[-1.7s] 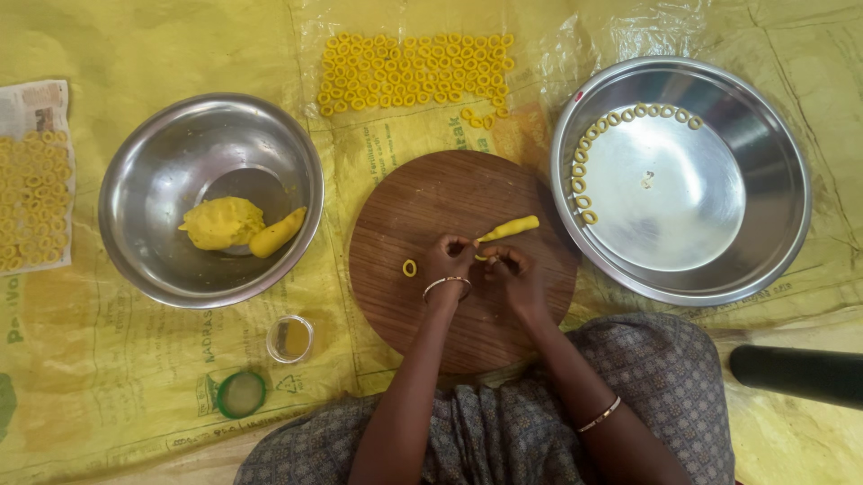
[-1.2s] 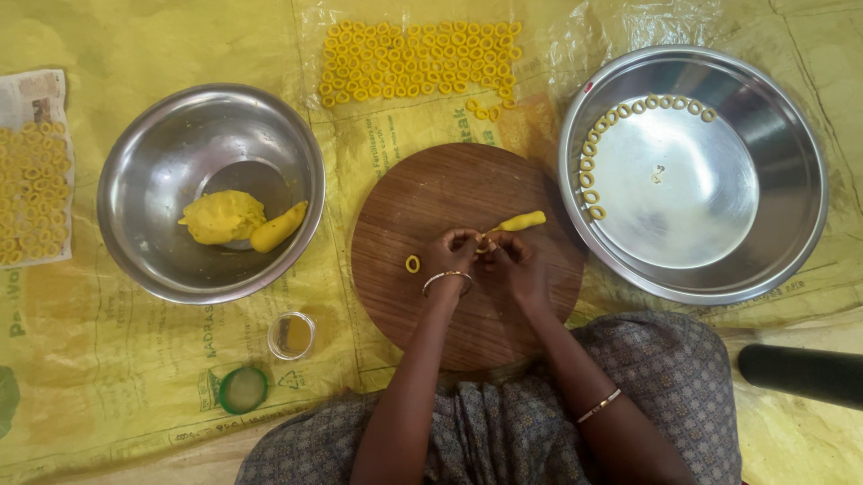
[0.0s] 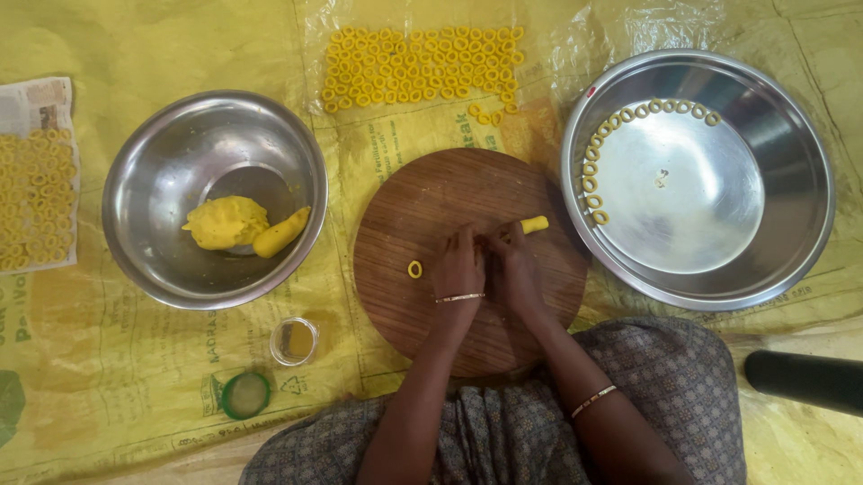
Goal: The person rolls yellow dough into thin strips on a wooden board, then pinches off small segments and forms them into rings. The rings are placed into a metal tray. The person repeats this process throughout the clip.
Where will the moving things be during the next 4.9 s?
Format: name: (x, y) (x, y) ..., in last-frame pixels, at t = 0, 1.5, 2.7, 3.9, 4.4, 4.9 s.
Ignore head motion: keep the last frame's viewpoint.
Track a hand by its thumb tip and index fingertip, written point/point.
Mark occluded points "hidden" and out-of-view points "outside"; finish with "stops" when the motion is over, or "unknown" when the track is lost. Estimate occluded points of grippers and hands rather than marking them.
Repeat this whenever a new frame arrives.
small yellow dough ring: hidden (425, 329) (420, 299) (623, 233) (618, 238) (617, 240)
left hand: (479, 248)/(473, 226) (439, 277)/(444, 273) (430, 261)/(436, 260) (446, 267)/(450, 261) stops
right hand: (490, 256)/(482, 242) (457, 280)/(449, 271) (457, 271)/(452, 267) (626, 220)/(625, 219) (617, 229)/(615, 230) (622, 230)/(620, 229)

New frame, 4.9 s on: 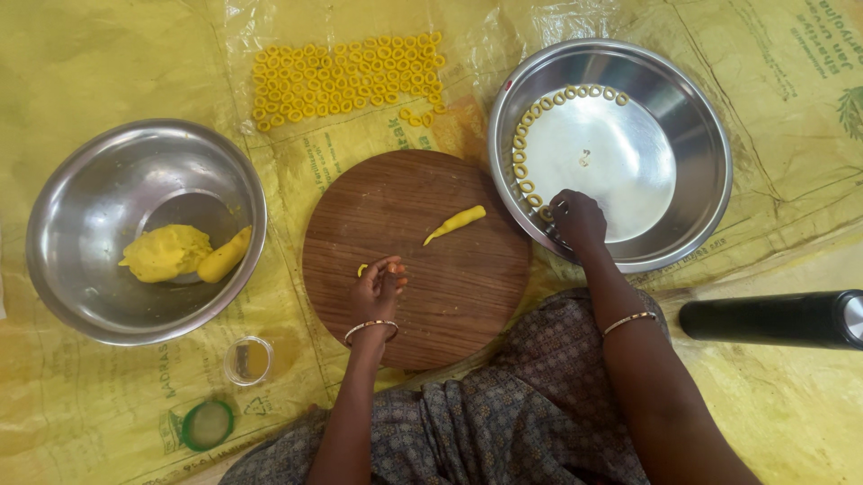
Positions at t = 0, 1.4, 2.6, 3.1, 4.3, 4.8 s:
small yellow dough ring: (546, 213) (509, 189) stops
small yellow dough ring: (363, 271) (363, 271) (363, 271) (363, 271) (525, 196) (527, 196)
left hand: (393, 263)/(398, 259) (392, 263)/(397, 258) (383, 261)/(387, 257) (319, 253)/(319, 242) (353, 256)/(355, 248) (358, 255)/(359, 247)
right hand: (554, 207)/(553, 208) (549, 255)/(559, 243) (538, 176)/(536, 167) (372, 267)/(365, 255) (534, 190)/(535, 190) (536, 195)/(540, 195)

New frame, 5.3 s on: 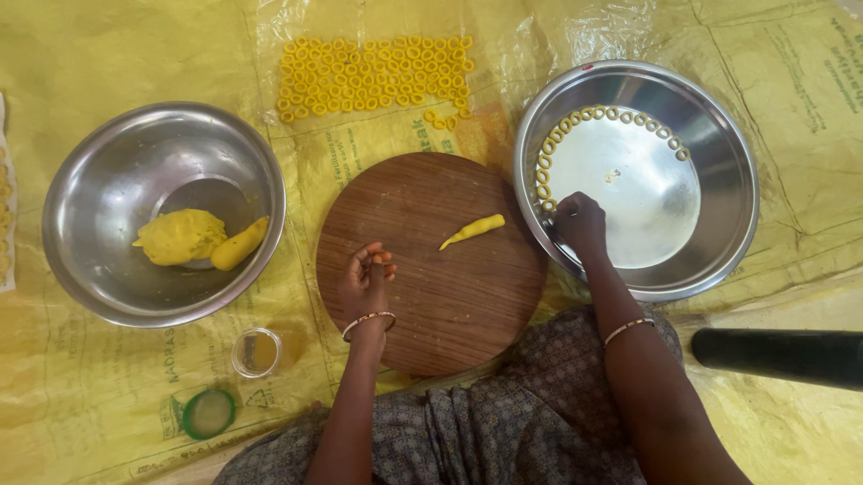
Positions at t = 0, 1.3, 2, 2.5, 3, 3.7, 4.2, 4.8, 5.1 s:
tapered yellow dough strip: (475, 229) (430, 246) (436, 254) (434, 242) (433, 232) (436, 238) (443, 250) (440, 251) (440, 239)
left hand: (381, 253)/(381, 245) (337, 255)/(340, 242) (353, 252)/(355, 236) (357, 249)/(359, 235) stops
right hand: (559, 212)/(562, 209) (431, 280)/(416, 242) (413, 317)/(408, 268) (406, 297)/(405, 248) (396, 274)/(400, 226) (395, 284)/(393, 240) (410, 311)/(405, 264) (405, 309)/(404, 261) (402, 287)/(402, 243)

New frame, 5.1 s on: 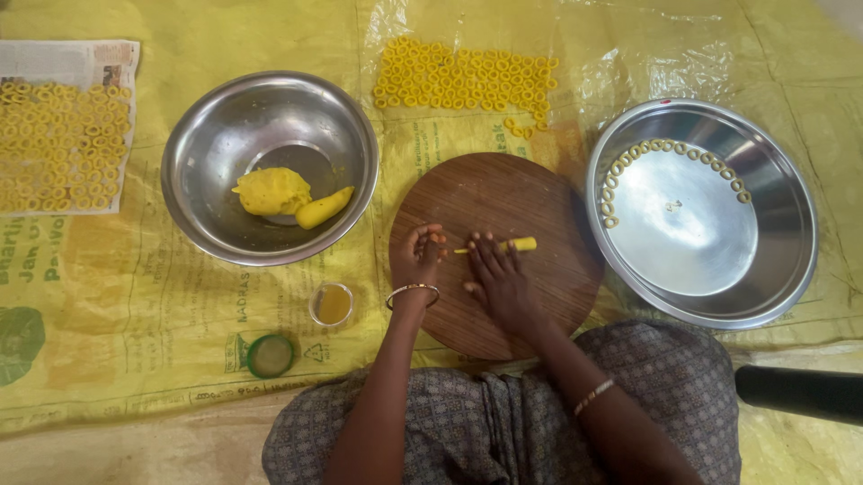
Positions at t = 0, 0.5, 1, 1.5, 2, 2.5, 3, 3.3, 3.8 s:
right hand: (464, 283)/(470, 242) (479, 293)/(484, 255) (472, 277)/(481, 236) (473, 268)/(484, 228) (470, 265)/(490, 224) (471, 268)/(493, 226) (476, 259)/(495, 217) (504, 285)/(511, 249) (477, 261)/(494, 218)

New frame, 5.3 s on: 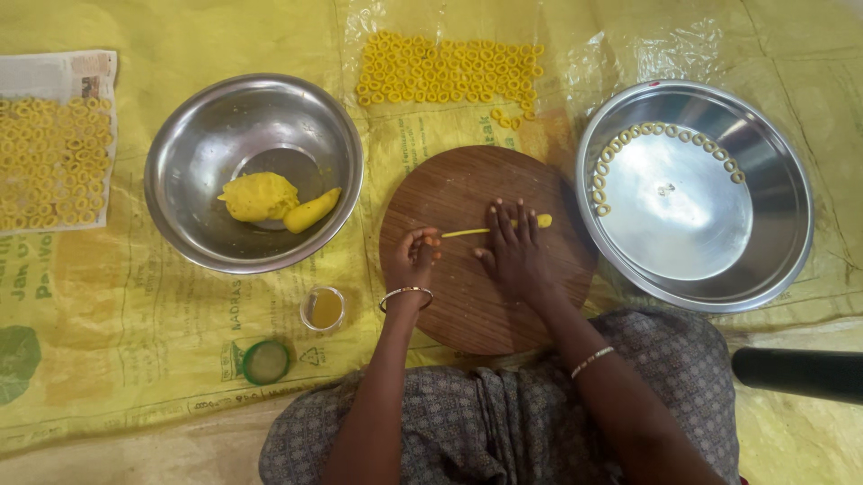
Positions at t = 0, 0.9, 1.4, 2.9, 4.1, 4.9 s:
right hand: (476, 250)/(495, 207) (484, 285)/(504, 236) (490, 288)/(510, 240) (494, 253)/(515, 209) (497, 238)/(518, 198) (502, 243)/(519, 201)

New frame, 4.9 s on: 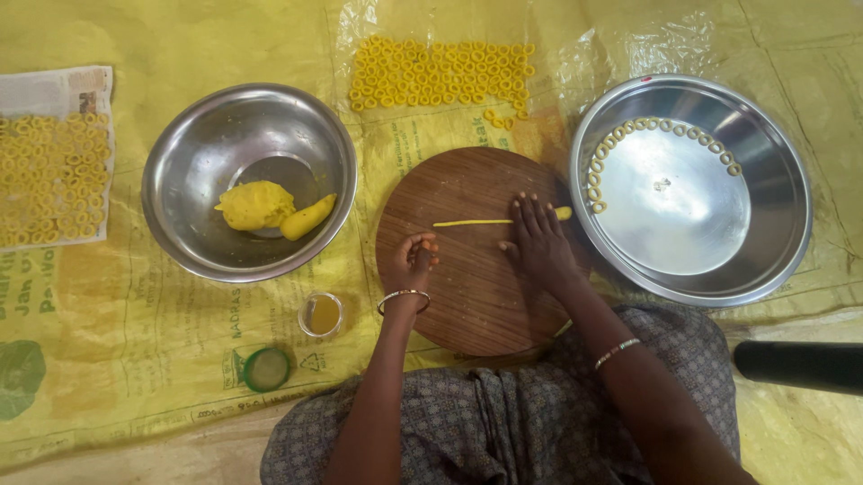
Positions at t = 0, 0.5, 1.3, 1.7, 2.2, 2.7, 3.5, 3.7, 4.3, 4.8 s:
tapered yellow dough strip: (511, 220) (511, 222) (515, 234) (520, 235) (531, 238) (529, 235) (542, 237) (546, 237) stops
left hand: (428, 242)/(433, 236) (427, 243)/(433, 237) (424, 250)/(420, 238) (450, 246)/(445, 231) (465, 249)/(460, 246) (467, 236)/(465, 246) (474, 244)/(475, 245) (477, 246)/(475, 244) (480, 249)/(477, 246) (482, 257)/(475, 246)
right hand: (502, 243)/(517, 201) (503, 243)/(523, 200) (523, 258)/(528, 222) (507, 272)/(505, 262) (493, 267)/(491, 252) (489, 266)/(486, 260) (492, 246)/(488, 245) stops

